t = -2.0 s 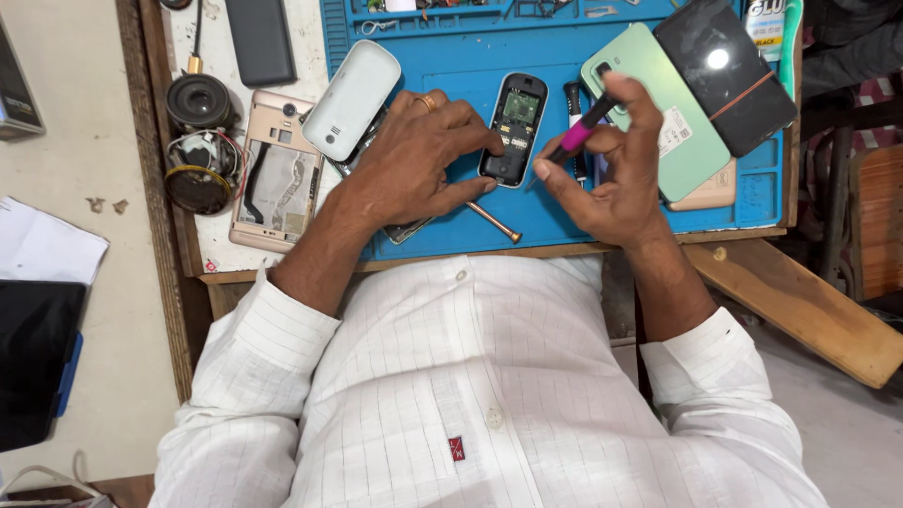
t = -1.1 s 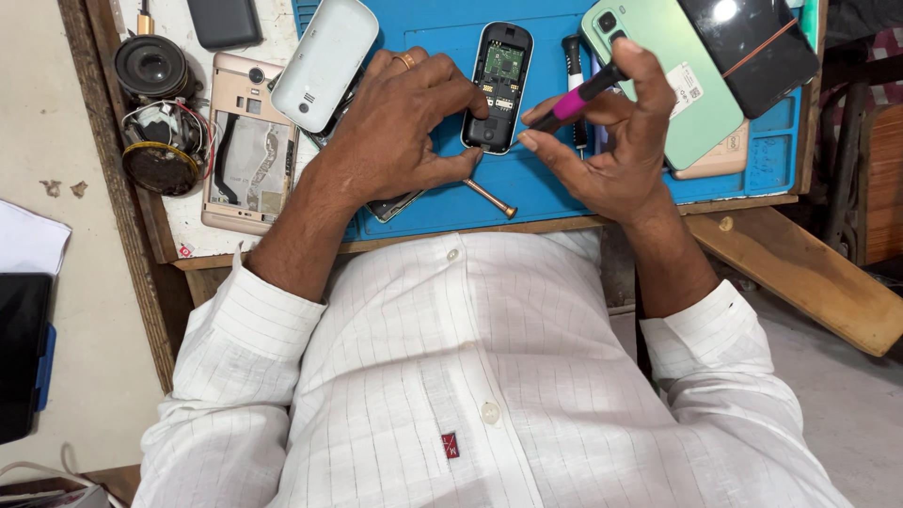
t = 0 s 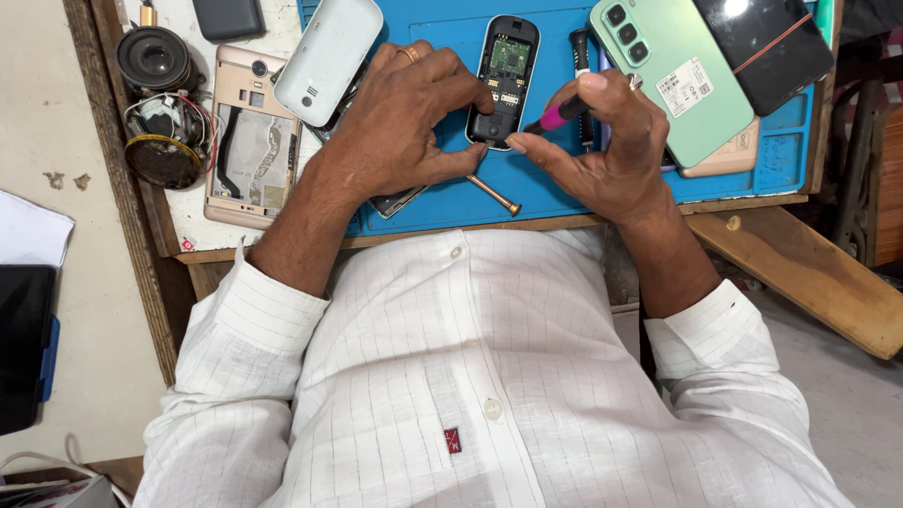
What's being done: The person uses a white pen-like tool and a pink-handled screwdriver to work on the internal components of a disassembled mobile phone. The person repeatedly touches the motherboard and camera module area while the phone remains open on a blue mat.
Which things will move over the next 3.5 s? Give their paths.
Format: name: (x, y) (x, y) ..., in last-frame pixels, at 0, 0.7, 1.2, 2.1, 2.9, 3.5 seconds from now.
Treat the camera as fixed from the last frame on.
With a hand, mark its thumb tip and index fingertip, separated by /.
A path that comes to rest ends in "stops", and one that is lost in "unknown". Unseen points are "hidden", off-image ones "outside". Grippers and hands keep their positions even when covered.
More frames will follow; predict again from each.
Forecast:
pink-handled screwdriver: (553, 119) (546, 107) (548, 105) (576, 89) (627, 63) (639, 48)
left hand: (479, 155)/(481, 112) (478, 151)/(477, 106) (475, 149)/(475, 106) (481, 160)/(469, 112) (473, 124)/(459, 87) (475, 118)/(472, 71)
right hand: (513, 140)/(585, 83) (519, 128)/(579, 61) (521, 125)/(581, 52) (544, 108)/(640, 42) (588, 77)/(727, 15) (599, 70)/(712, 2)

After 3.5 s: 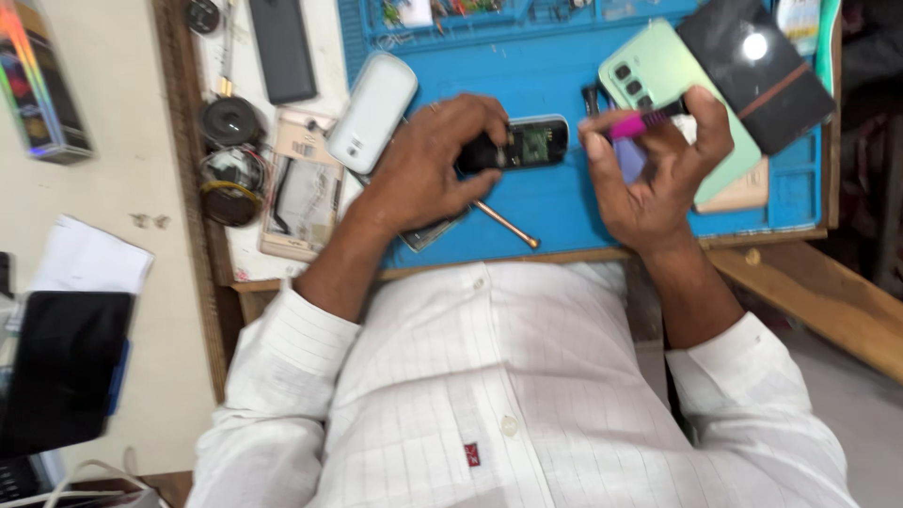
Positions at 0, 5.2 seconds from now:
small opened phone with exposed circuit board: (516, 144) (553, 124)
pink-handled screwdriver: (629, 127) (622, 65)
right hand: (599, 142)/(684, 96) (597, 130)/(591, 63)

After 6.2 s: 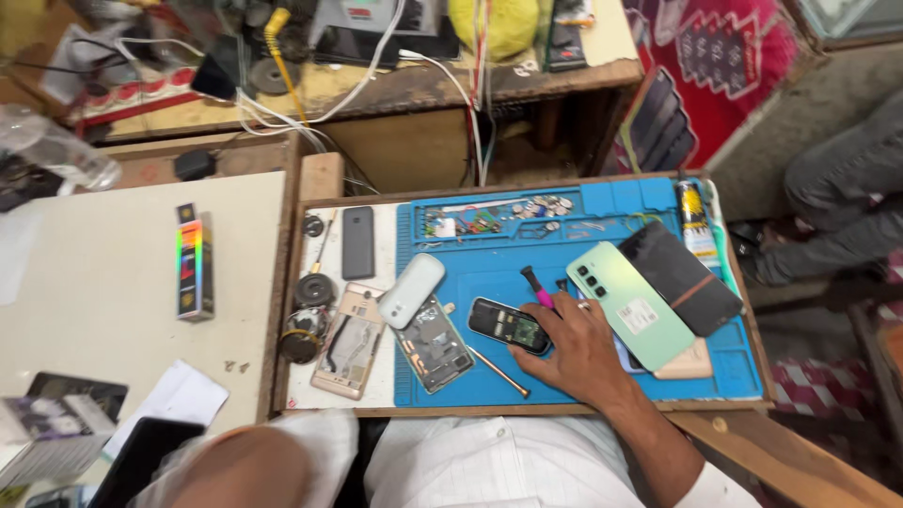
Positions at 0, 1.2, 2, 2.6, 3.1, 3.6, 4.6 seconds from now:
pink-handled screwdriver: (543, 296) (554, 323) (547, 326) (565, 322) (546, 341) (540, 347) (537, 338)
copper-colored metal screwdriver: (499, 373) (499, 373) (499, 373) (466, 415) (456, 413) stops
left hand: outside (484, 357)/(482, 311) (480, 380)/(482, 318) (503, 378)/(504, 330) (500, 378)/(490, 332) (500, 379)/(491, 336) (506, 361)/(500, 319)
right hand: (513, 352)/(525, 310) (541, 336)/(580, 291) (536, 333)/(561, 304) (548, 331)/(592, 292) (533, 351)/(564, 315) (528, 353)/(552, 325) (521, 345)/(545, 324)

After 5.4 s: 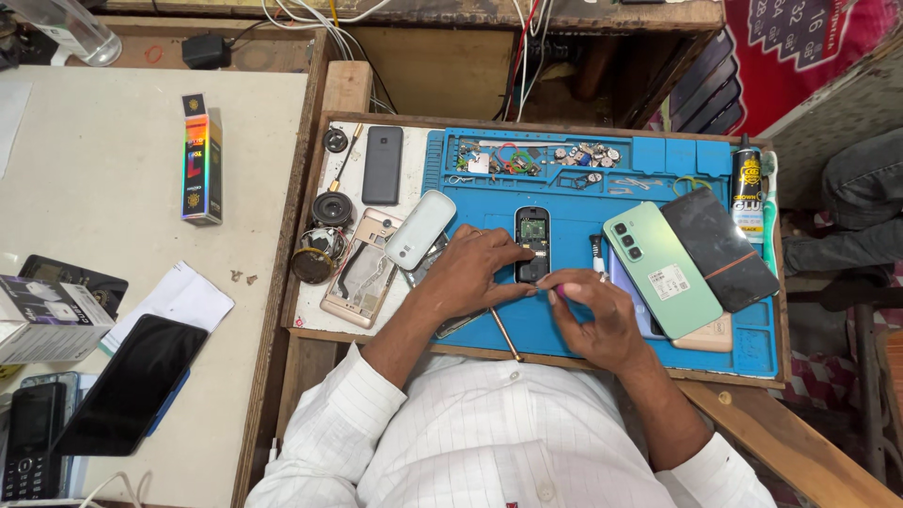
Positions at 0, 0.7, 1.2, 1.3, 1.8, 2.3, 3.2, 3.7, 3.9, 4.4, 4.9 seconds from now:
pink-handled screwdriver: (560, 289) (575, 273) (569, 274) (569, 276) (570, 274) (572, 273) (571, 272) (574, 270) (572, 270) (578, 265) (581, 265)
left hand: (531, 297)/(529, 255) (533, 297)/(529, 256) (535, 295)/(532, 253) (536, 296)/(533, 253) (536, 295)/(533, 253) (536, 294)/(533, 252) (537, 293)/(532, 250) (536, 296)/(525, 262) (537, 295)/(526, 262) (532, 310)/(525, 277) (543, 310)/(537, 247)
right hand: (548, 292)/(571, 276) (559, 281)/(599, 261) (556, 284)/(589, 266) (555, 285)/(590, 267) (553, 283)/(592, 264) (553, 279)/(592, 262) (555, 278)/(594, 260) (556, 278)/(593, 258) (555, 280)/(590, 259) (563, 275)/(598, 250) (562, 272)/(602, 249)

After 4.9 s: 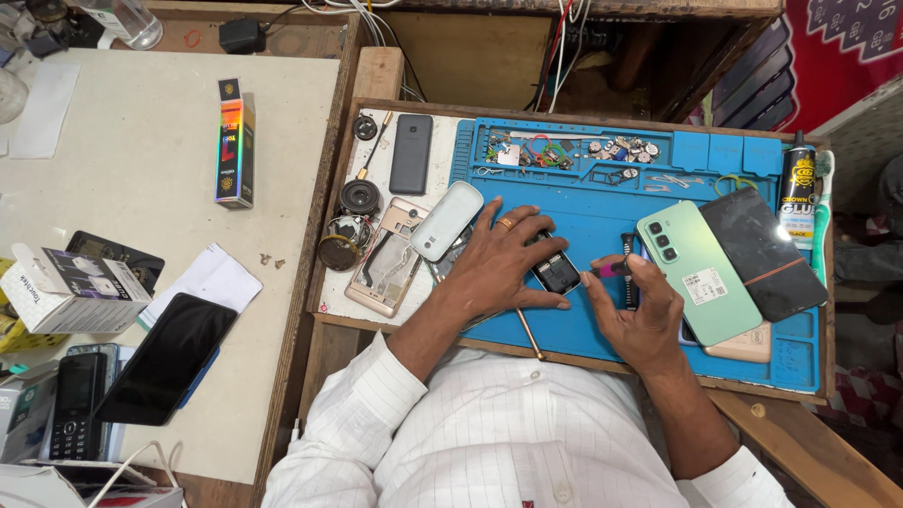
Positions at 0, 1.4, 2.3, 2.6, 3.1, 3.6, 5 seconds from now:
left hand: (564, 315)/(561, 249) (552, 320)/(554, 269) (547, 300)/(543, 252) (547, 296)/(544, 250) (547, 298)/(545, 252) (547, 303)/(545, 257) (551, 292)/(551, 247)
right hand: (586, 277)/(631, 256) (581, 281)/(631, 257) (589, 286)/(653, 255) (584, 285)/(638, 254) (579, 291)/(627, 265) (583, 292)/(634, 264) (583, 280)/(630, 257)

